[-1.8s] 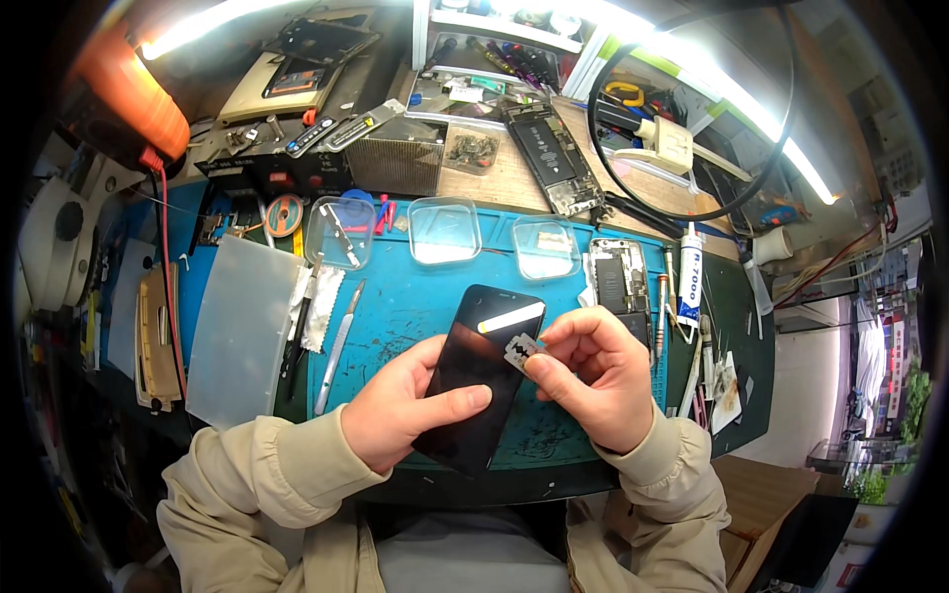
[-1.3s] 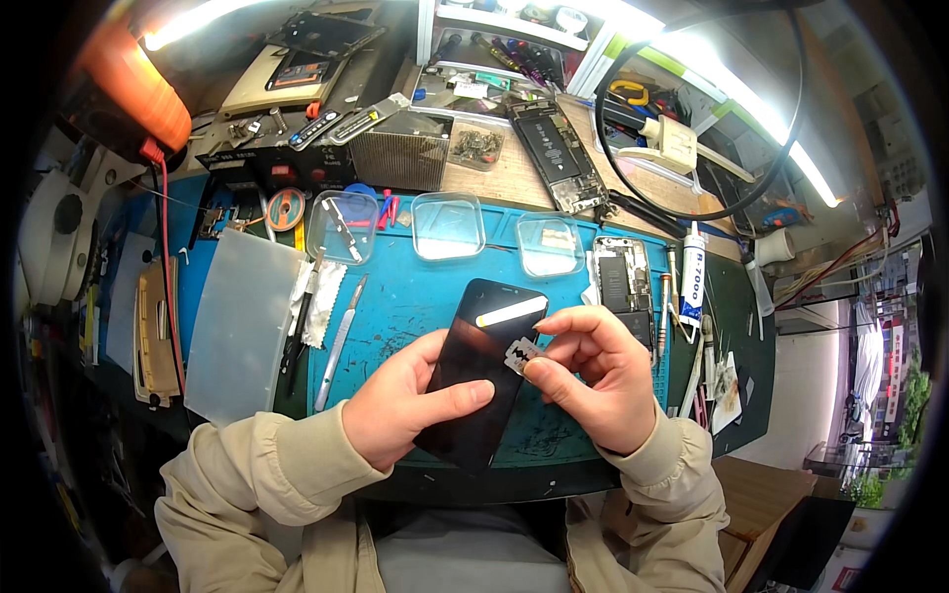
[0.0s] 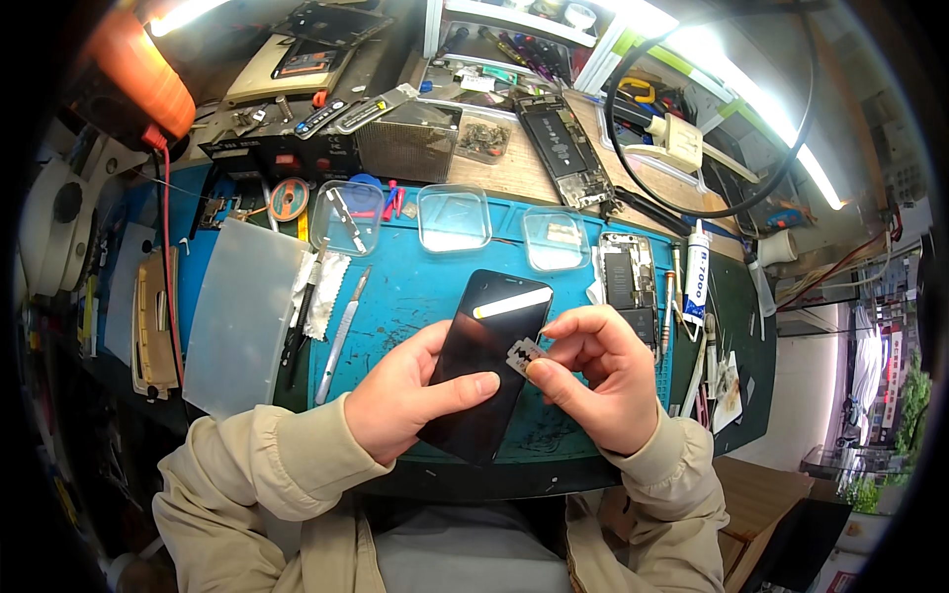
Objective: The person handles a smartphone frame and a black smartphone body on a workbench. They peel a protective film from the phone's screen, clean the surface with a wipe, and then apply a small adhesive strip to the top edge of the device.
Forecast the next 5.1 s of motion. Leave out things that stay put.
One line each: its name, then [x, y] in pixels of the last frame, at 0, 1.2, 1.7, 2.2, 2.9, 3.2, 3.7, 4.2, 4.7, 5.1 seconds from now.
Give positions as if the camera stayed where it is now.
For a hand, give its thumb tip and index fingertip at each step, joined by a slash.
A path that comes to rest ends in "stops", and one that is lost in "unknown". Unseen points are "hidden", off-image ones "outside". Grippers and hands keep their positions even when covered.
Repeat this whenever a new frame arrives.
black smartphone screen: [488, 365] [483, 360] [480, 357] [480, 355] [473, 344] [472, 343] [465, 332] [436, 299] [428, 286] [412, 286]
double-edge razor blade: [525, 357] [511, 383] [505, 398] [501, 406] [498, 414] [499, 410] [500, 422] stops
left hand: [497, 381]/[503, 338] [492, 370]/[496, 342] [490, 364]/[490, 345] [487, 361]/[488, 342] [483, 350]/[488, 323] [482, 349]/[486, 324] [472, 337]/[476, 307] [447, 328]/[437, 262] [445, 318]/[430, 256] [428, 321]/[418, 253]
right hand: [536, 373]/[547, 331] [520, 399]/[536, 364] [514, 413]/[532, 378] [510, 422]/[525, 387] [508, 428]/[527, 397] [509, 425]/[524, 395] [517, 431]/[528, 392] [520, 400]/[534, 378] [548, 381]/[570, 378] [524, 440]/[531, 421]

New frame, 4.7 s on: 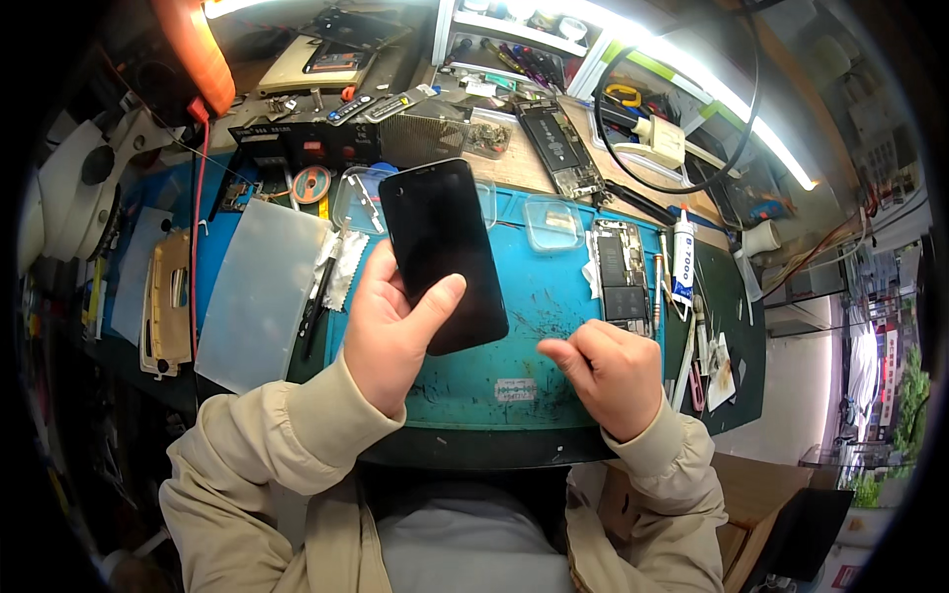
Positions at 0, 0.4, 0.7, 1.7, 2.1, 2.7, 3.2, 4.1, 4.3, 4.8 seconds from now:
black smartphone screen: [443, 256] [430, 256] [417, 277] [428, 309] [430, 312] [430, 314] [428, 312] [424, 308] [424, 309] hidden
double-edge razor blade: [515, 390] [515, 390] [513, 396] [497, 322] [494, 329] [496, 333] [494, 332] [498, 321] stops
left hand: [460, 283]/[445, 232] [445, 285]/[434, 229] [439, 312]/[427, 242] [444, 345]/[431, 293] [444, 347]/[431, 296] [446, 347]/[430, 292] [442, 345]/[426, 293] [441, 341]/[419, 286] [438, 339]/[423, 288] unknown
right hand: [551, 349]/[571, 348] [529, 409]/[536, 389] [528, 402]/[532, 380] [512, 325]/[495, 315] [508, 333]/[497, 319] [507, 335]/[497, 323] [506, 341]/[498, 325] [511, 331]/[506, 325] stops

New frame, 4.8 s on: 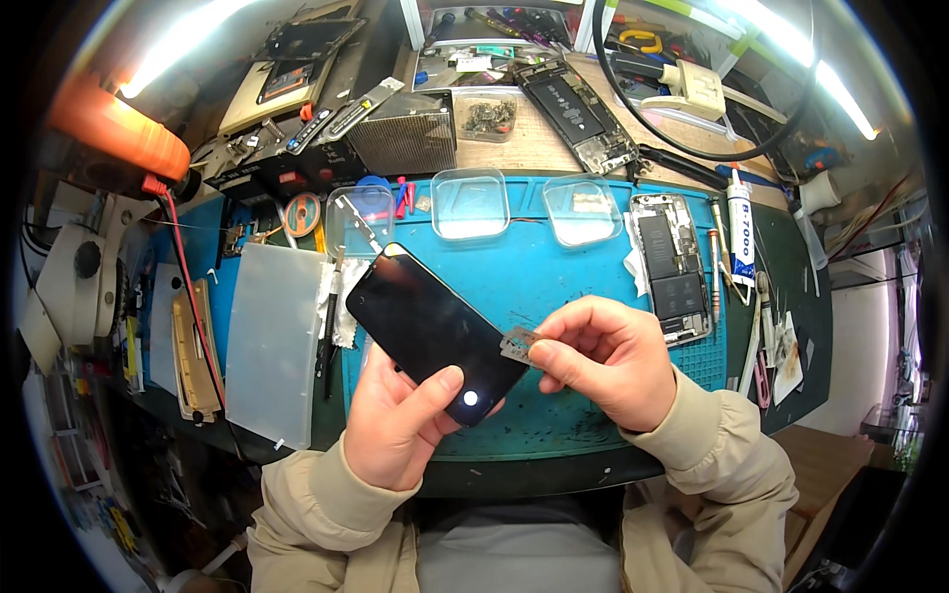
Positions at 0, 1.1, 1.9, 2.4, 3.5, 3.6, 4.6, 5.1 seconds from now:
black smartphone screen: hidden [432, 329] [428, 326] [428, 321] [436, 308] [439, 309] [466, 374] [476, 398]
double-edge razor blade: [520, 345] [523, 339] [523, 339] [516, 349] [526, 356] [533, 351] [571, 296] [550, 307]
right hand: [540, 355]/[536, 345] [534, 356]/[543, 342] [531, 361]/[542, 342] [525, 371]/[540, 336] [537, 368]/[534, 354] [540, 366]/[536, 363] [589, 313]/[584, 295] [564, 327]/[557, 302]

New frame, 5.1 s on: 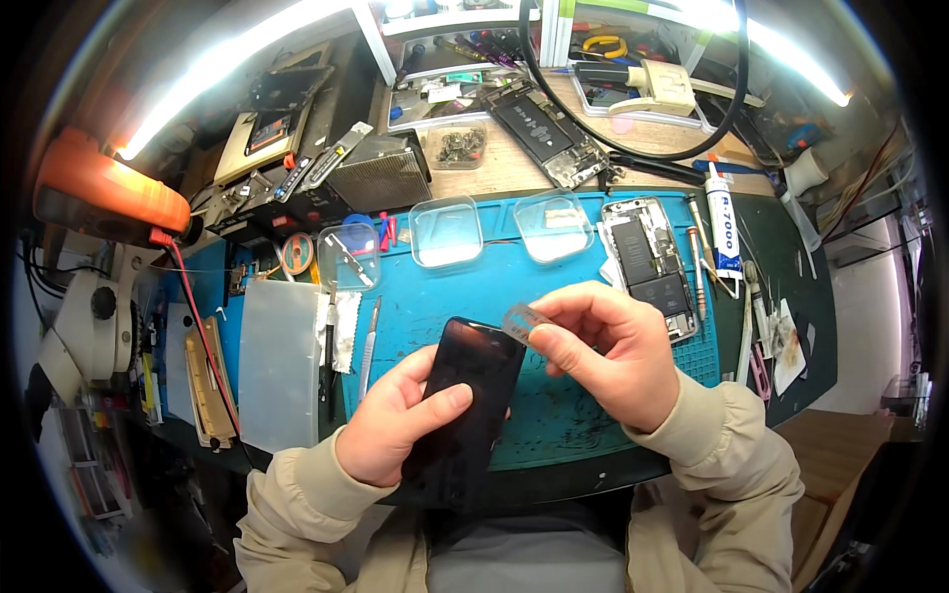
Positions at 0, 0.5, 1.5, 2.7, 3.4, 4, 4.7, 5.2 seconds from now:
black smartphone screen: [463, 412] [462, 412] [464, 409] [463, 401] [462, 393] [462, 390] [456, 385] [452, 376]
double-edge razor blade: [523, 323] [519, 329] [509, 346] [498, 379] [489, 405] [487, 423] [483, 443] [480, 452]
left hand: [468, 392]/[483, 351] [468, 391]/[483, 347] [468, 384]/[483, 342] [463, 375]/[476, 333] [463, 369]/[478, 332] [460, 364]/[474, 325] [450, 354]/[466, 322] [441, 344]/[458, 316]
right hand: [538, 341]/[531, 318] [532, 347]/[531, 320] [526, 363]/[525, 321] [514, 396]/[510, 353] [508, 419]/[499, 378] [505, 438]/[499, 399] [502, 459]/[499, 422] [498, 464]/[493, 433]

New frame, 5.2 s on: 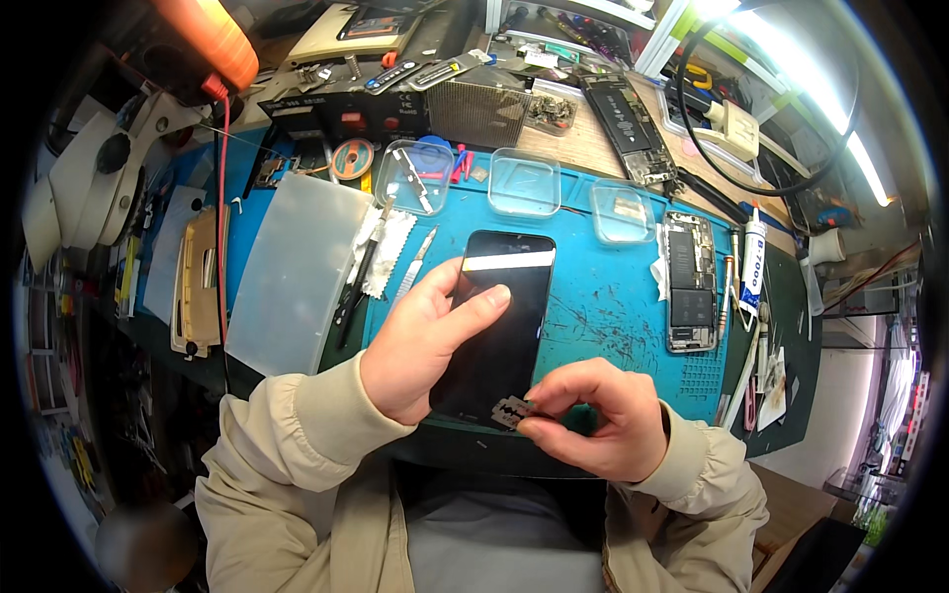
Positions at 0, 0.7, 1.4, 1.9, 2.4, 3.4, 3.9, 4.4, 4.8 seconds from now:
black smartphone screen: [495, 328] [450, 263] [475, 283] [480, 288] [483, 287] [478, 282] [466, 280] [485, 344] [496, 344]
double-edge razor blade: [513, 412] [587, 325] [565, 327] [559, 331] [550, 341] [502, 371] [602, 283] stops
left hand: [500, 291]/[513, 269] [446, 259]/[452, 209] [479, 284]/[484, 235] [477, 288]/[487, 245] [478, 283]/[487, 251] [479, 285]/[477, 249] [464, 273]/[472, 235] [479, 372]/[475, 296] [471, 354]/[486, 288]
right hand: [527, 428]/[534, 393] [596, 328]/[601, 317] [582, 343]/[579, 310] [574, 350]/[574, 311] [558, 363]/[574, 317] [513, 392]/[514, 353] [629, 288]/[626, 268] [543, 393]/[541, 369] [590, 432]/[582, 402]

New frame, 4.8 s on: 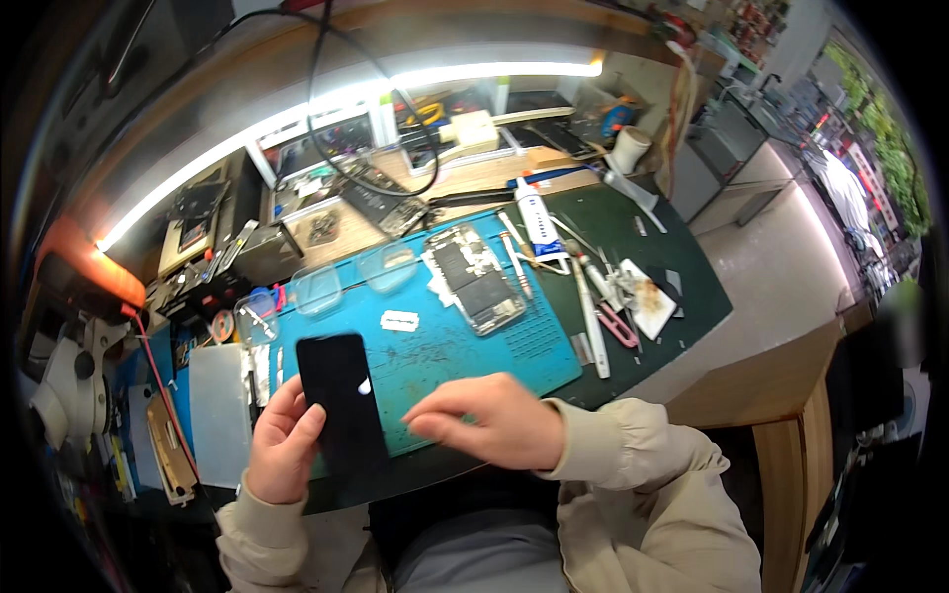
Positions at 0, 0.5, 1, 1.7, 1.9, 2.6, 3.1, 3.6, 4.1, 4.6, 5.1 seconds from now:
black smartphone screen: [342, 400] [374, 418] [381, 404] stops
white cleaning wipe: [437, 285] [437, 285] [437, 285] [394, 324] [397, 342] [415, 352] [531, 281] [542, 309] [481, 397] [466, 399] [451, 404]
crumpled stained cloth: [623, 286] [624, 280] [607, 244] stops
clear squeeze bottle: hidden hidden outside outside outside outside outside [500, 108] [420, 392] [401, 400] [386, 396]
left hand: [320, 411]/[317, 367] [355, 402]/[365, 383] [360, 382]/[366, 362] [386, 342]/[374, 292] [388, 351]/[390, 335] [409, 367]/[410, 349] outside [483, 153]/[502, 70] [392, 411]/[420, 369] [374, 415]/[400, 377] [360, 413]/[380, 372]
right hand: [423, 427]/[414, 409] [634, 297]/[640, 280] [519, 278]/[527, 258] [422, 295]/[395, 288] [427, 323]/[403, 308] [432, 341]/[421, 331] [528, 279]/[521, 264] [547, 296]/[524, 289] [489, 383]/[460, 382] [474, 385]/[449, 380] [458, 389]/[435, 386]

